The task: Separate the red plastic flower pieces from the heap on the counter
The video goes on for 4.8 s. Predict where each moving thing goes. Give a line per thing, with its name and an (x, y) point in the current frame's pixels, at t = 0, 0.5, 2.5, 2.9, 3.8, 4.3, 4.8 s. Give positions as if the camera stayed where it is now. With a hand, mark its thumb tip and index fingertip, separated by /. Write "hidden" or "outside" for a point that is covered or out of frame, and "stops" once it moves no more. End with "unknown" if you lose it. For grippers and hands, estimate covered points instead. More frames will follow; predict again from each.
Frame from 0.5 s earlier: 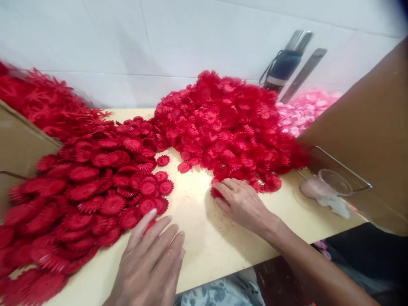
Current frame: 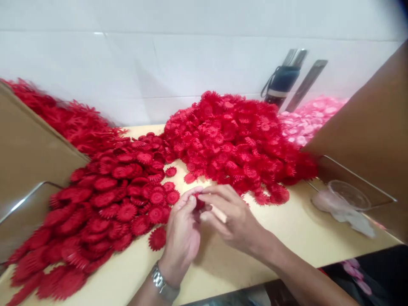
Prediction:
stack of red plastic flower pieces: (200, 204) hidden hidden (186, 204) (198, 200) (197, 197) (200, 198)
left hand: (201, 195)/(205, 188) (179, 180)/(188, 163) (163, 182)/(185, 164) (179, 182)/(192, 175) (196, 185)/(205, 178) (194, 190)/(198, 177) (202, 191)/(204, 183)
right hand: (206, 207)/(198, 195) (191, 183)/(181, 164) (194, 184)/(190, 162) (208, 168)/(193, 158) (200, 195)/(198, 196) (204, 193)/(198, 191) (202, 193)/(208, 199)

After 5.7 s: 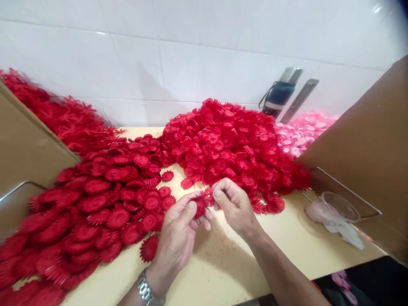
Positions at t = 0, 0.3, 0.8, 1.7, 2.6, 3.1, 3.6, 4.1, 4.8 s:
stack of red plastic flower pieces: (198, 207) (191, 209) (197, 208) (197, 226) (195, 219) (196, 214) (198, 218) (199, 214) (201, 212)
thin red plastic flower piece: (209, 196) (247, 175) hidden hidden hidden hidden hidden hidden hidden
left hand: (202, 201)/(206, 194) (197, 201)/(202, 196) (196, 204)/(203, 199) (204, 217)/(204, 230) (195, 205)/(203, 220) (205, 211)/(204, 217) (205, 213)/(203, 227) (197, 208)/(206, 219) (202, 212)/(210, 213)
right hand: (212, 189)/(215, 199) (245, 170)/(247, 177) (265, 170)/(261, 163) (230, 191)/(222, 189) (202, 216)/(202, 220) (248, 177)/(247, 177) (236, 183)/(229, 182) (200, 219)/(201, 215) (208, 207)/(209, 213)

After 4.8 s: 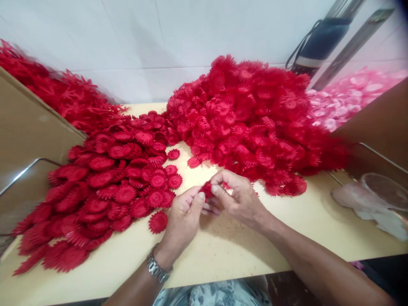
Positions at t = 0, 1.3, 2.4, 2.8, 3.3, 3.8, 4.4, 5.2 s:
stack of red plastic flower pieces: (206, 191) (193, 199) (202, 203) (204, 205) (202, 200) (205, 196) (200, 195) (200, 198)
left hand: (208, 192)/(217, 192) (199, 187)/(197, 203) (211, 194)/(207, 203) (206, 191)/(202, 209) (200, 188)/(206, 203) (205, 190)/(208, 202) (199, 188)/(202, 200) (206, 192)/(203, 198)
right hand: (214, 187)/(215, 192) (230, 176)/(222, 174) (298, 140)/(294, 124) (216, 189)/(218, 192) (207, 195)/(209, 195) (211, 190)/(210, 198) (269, 151)/(267, 153) (249, 170)/(241, 170)

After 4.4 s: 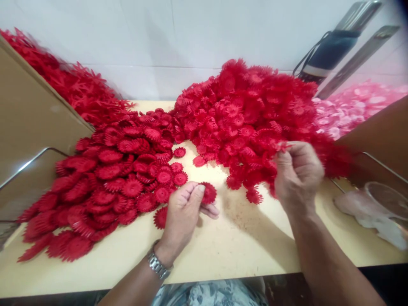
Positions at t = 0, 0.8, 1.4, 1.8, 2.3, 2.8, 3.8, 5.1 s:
stack of red plastic flower pieces: (207, 193) (207, 195) (207, 202) (206, 198) (211, 193) (209, 191) (211, 193) (205, 193)
thin red plastic flower piece: hidden hidden hidden hidden (223, 178) (313, 141) hidden hidden
left hand: (207, 185)/(209, 198) (214, 190)/(210, 196) (209, 184)/(206, 204) (202, 183)/(203, 205) (216, 191)/(213, 200) (214, 187)/(211, 189) (213, 189)/(213, 198) (202, 183)/(207, 194)
right hand: (278, 152)/(276, 154) (258, 170)/(250, 170) (208, 203)/(217, 201) (206, 200)/(208, 199) (223, 182)/(224, 188) (299, 141)/(293, 133) (212, 190)/(207, 193) (218, 180)/(218, 188)

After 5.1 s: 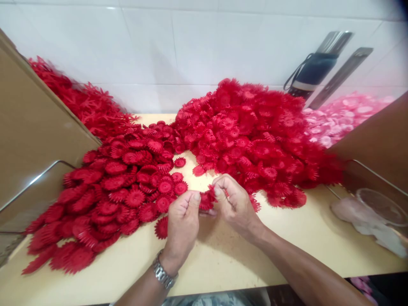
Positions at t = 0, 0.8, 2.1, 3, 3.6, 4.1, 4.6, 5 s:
stack of red plastic flower pieces: (205, 201) (203, 207) (205, 201) (207, 207) (196, 195) (197, 190) (199, 194) hidden
thin red plastic flower piece: hidden hidden hidden hidden (225, 184) (223, 187) (223, 192) (212, 176)
left hand: (202, 192)/(207, 202) (198, 199)/(202, 211) (202, 200)/(209, 199) (212, 201)/(209, 206) (205, 191)/(205, 187) (208, 187)/(210, 187) (217, 195)/(215, 195) (207, 176)/(202, 179)
right hand: (217, 189)/(217, 196) (220, 189)/(219, 198) (210, 197)/(209, 201) (217, 196)/(221, 205) (222, 188)/(224, 190) (219, 183)/(224, 194) (216, 198)/(224, 212) (259, 170)/(274, 185)

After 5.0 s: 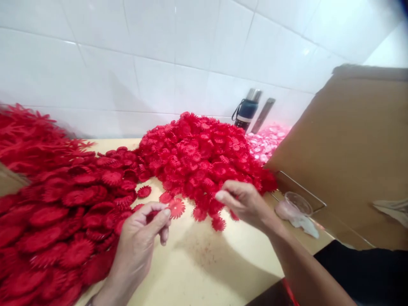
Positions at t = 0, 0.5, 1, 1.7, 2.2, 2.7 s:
stack of red plastic flower pieces: hidden hidden hidden (185, 204) (176, 230) (176, 230)
left hand: (171, 208)/(167, 212) (207, 175)/(205, 168) (201, 183)/(204, 181) (191, 202)/(195, 195) (183, 223)/(184, 225) (185, 227)/(181, 222)
right hand: (216, 195)/(230, 206) (242, 173)/(239, 167) (232, 185)/(228, 184) (224, 171)/(224, 163) (208, 200)/(203, 198) (184, 232)/(185, 226)

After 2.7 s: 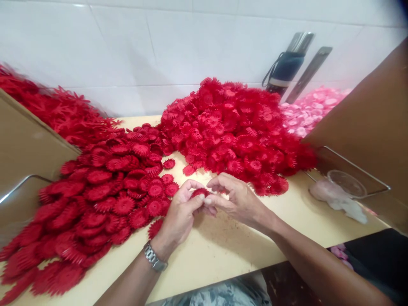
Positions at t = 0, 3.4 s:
right hand: (207, 198)/(208, 193) (173, 180)/(177, 153)

